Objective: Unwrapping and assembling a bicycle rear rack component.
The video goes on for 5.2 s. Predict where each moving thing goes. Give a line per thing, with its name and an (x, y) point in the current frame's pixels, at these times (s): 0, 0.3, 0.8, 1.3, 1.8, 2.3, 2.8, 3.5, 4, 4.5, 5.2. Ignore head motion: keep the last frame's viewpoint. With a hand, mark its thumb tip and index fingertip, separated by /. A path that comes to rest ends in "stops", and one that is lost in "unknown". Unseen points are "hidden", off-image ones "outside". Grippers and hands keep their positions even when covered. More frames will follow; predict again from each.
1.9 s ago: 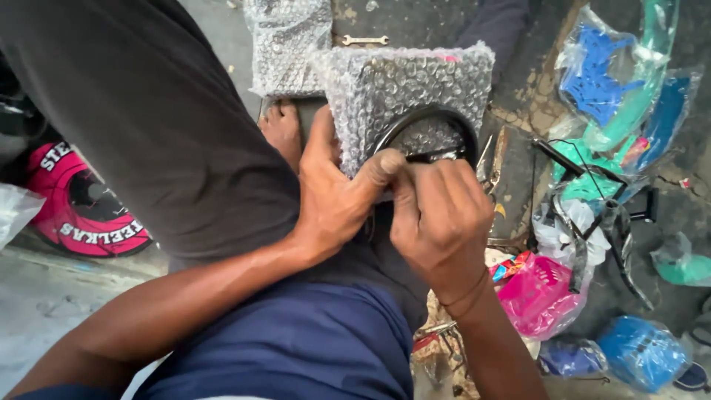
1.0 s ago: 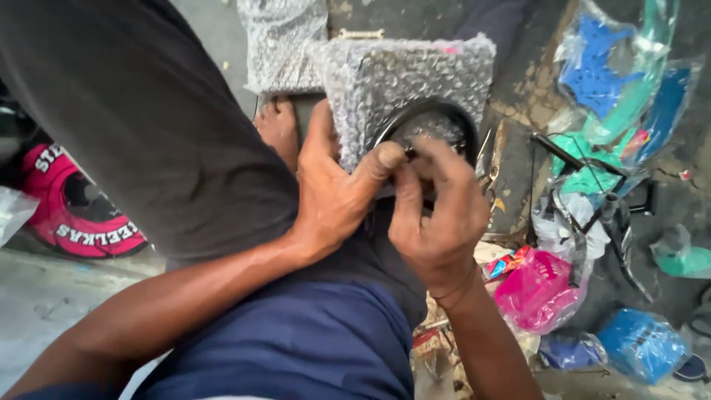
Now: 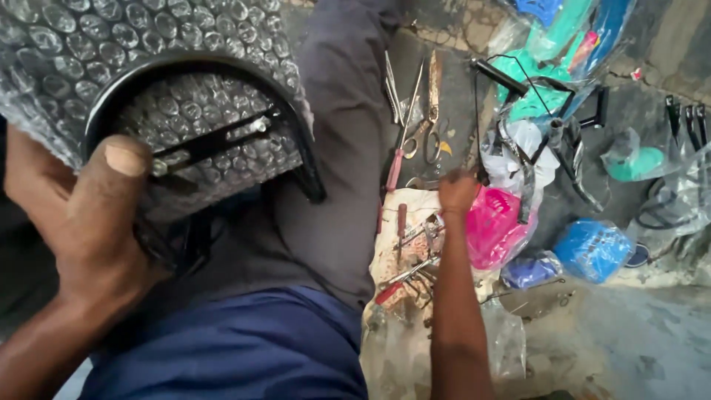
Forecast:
black bicycle rear rack with bubble-wrapped seat: (172, 100) (196, 92) (204, 106) (164, 139) (140, 140) (153, 135) (149, 140) outside (213, 82) (234, 88) (217, 122)
small dark ring spanner: (428, 182) (428, 175) (489, 182) (388, 199) (224, 227) (266, 206) (233, 242) hidden hidden hidden hidden
left hand: (127, 162)/(88, 83) (160, 150)/(113, 76) (161, 150)/(132, 78) (146, 186)/(121, 112) (138, 194)/(113, 112) (140, 189)/(113, 112) (139, 196)/(117, 116) unknown
right hand: (447, 171)/(452, 173) (440, 169)/(442, 166) (474, 149)/(471, 154) (272, 184)/(237, 170) (247, 177)/(258, 169) (264, 287)/(251, 237) (262, 183)/(271, 170) (232, 180)/(259, 144) (307, 170)/(327, 173) (316, 182)/(381, 126) (300, 202)/(358, 150)

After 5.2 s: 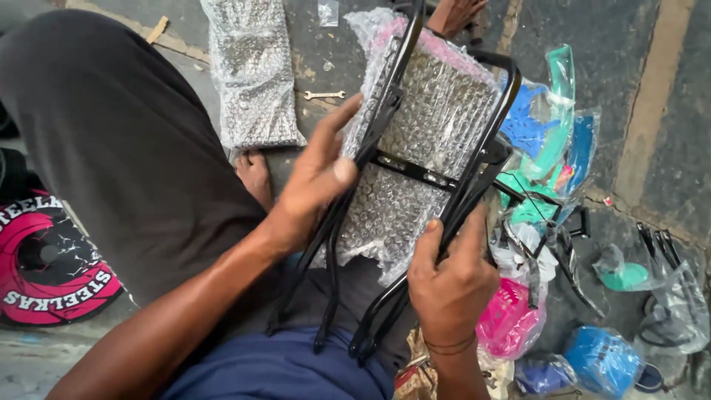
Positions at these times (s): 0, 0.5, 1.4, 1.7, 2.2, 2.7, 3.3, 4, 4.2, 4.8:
black bicycle rear rack with bubble-wrapped seat: (413, 167) (414, 169) (406, 168) (412, 179) (423, 195) (428, 199) (419, 182) (395, 173) (410, 186) (432, 183)
small dark ring spanner: hidden hidden hidden hidden hidden hidden hidden (447, 261) (452, 245) hidden
left hand: (352, 170)/(357, 98) (375, 174)/(351, 102) (376, 127)/(345, 63) (387, 171)/(379, 103) (413, 176)/(403, 123) (416, 201)/(405, 118) (409, 183)/(387, 113) (400, 168)/(365, 98) (405, 177)/(391, 109) (416, 175)/(378, 92)
right hand: (436, 224)/(484, 194) (439, 221)/(480, 192) (447, 216)/(478, 181) (463, 209)/(458, 192) (469, 202)/(464, 174) (448, 215)/(461, 182) (418, 284)/(413, 279) (478, 246)/(481, 243) (448, 248)/(455, 244) (523, 221)/(527, 222)

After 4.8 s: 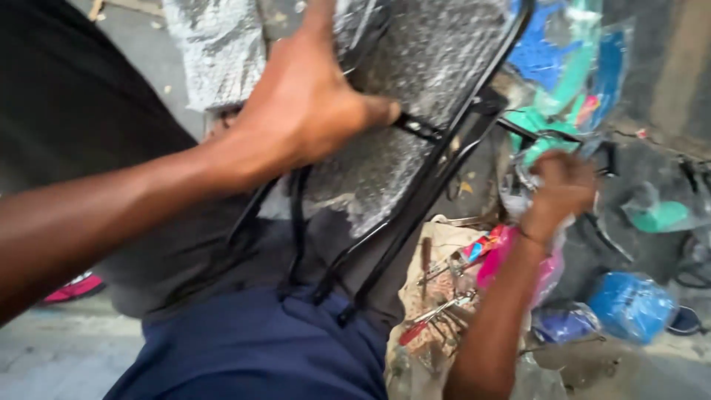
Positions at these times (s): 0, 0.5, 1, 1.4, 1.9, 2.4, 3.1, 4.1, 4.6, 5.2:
black bicycle rear rack with bubble-wrapped seat: (405, 117) (401, 110) (396, 110) (401, 112) (368, 131) (339, 114) (386, 84) (349, 92) (353, 90) (358, 94)
left hand: (383, 109)/(325, 6) (380, 107)/(322, 8) (378, 109)/(325, 13) (380, 109)/(330, 14) (387, 105)/(357, 97) (349, 85)/(342, 74) (325, 106)/outside (328, 113)/(307, 11) (331, 113)/(310, 16) (336, 117)/(314, 21)
right hand: (531, 158)/(535, 158) (421, 140)/(414, 128) (415, 149)/(412, 124) (419, 143)/(417, 128) (438, 134)/(439, 128) (511, 131)/(518, 124) (429, 208)/(429, 203) (366, 112)/(366, 106) (396, 127)/(384, 102) (373, 120)/(370, 99)

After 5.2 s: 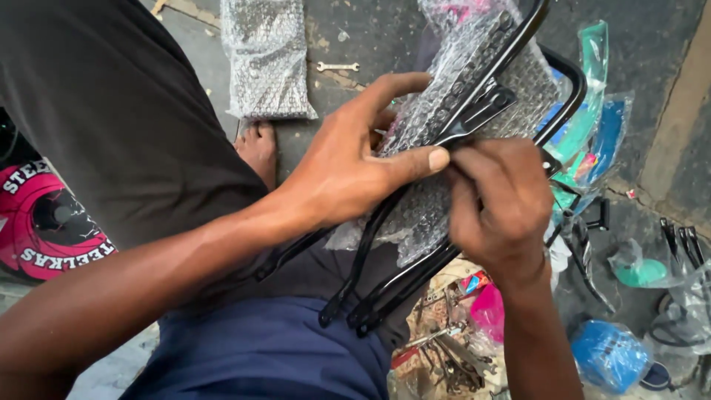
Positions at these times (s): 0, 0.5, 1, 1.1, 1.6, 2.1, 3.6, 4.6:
black bicycle rear rack with bubble-wrapped seat: (458, 142) (450, 139) (466, 147) (455, 155) (170, 50) outside (269, 7) (275, 19)
pink-handled pliers: hidden hidden hidden hidden hidden (501, 203) (342, 152) (323, 153)
small dark ring spanner: (470, 178) (469, 175) (611, 174) (631, 209) hidden hidden hidden hidden
left hand: (439, 159)/(428, 77) (438, 159)/(424, 77) (439, 179)/(415, 80) (437, 188)/(409, 104) (347, 122)/outside (202, 93)/outside (181, 120)/outside (187, 116)/outside
right hand: (458, 163)/(467, 148) (448, 159)/(472, 153) (615, 161)/(631, 161) (655, 201)/(636, 210) (412, 235)/(414, 233) (451, 279)/(436, 261) (358, 169)/(329, 173) (313, 208)/(327, 154)

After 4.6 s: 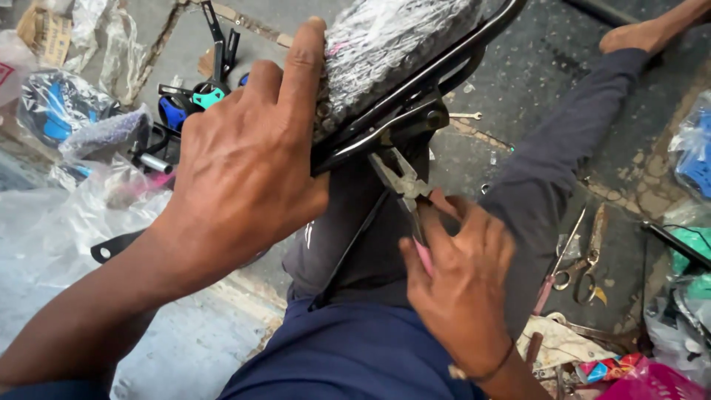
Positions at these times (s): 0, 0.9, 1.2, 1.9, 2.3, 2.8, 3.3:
right hand: (397, 249)/(417, 201) (410, 234)/(425, 190) (392, 255)/(390, 221) (393, 256)/(386, 231) (418, 233)/(427, 197) (408, 236)/(422, 196) (394, 241)/(416, 194)

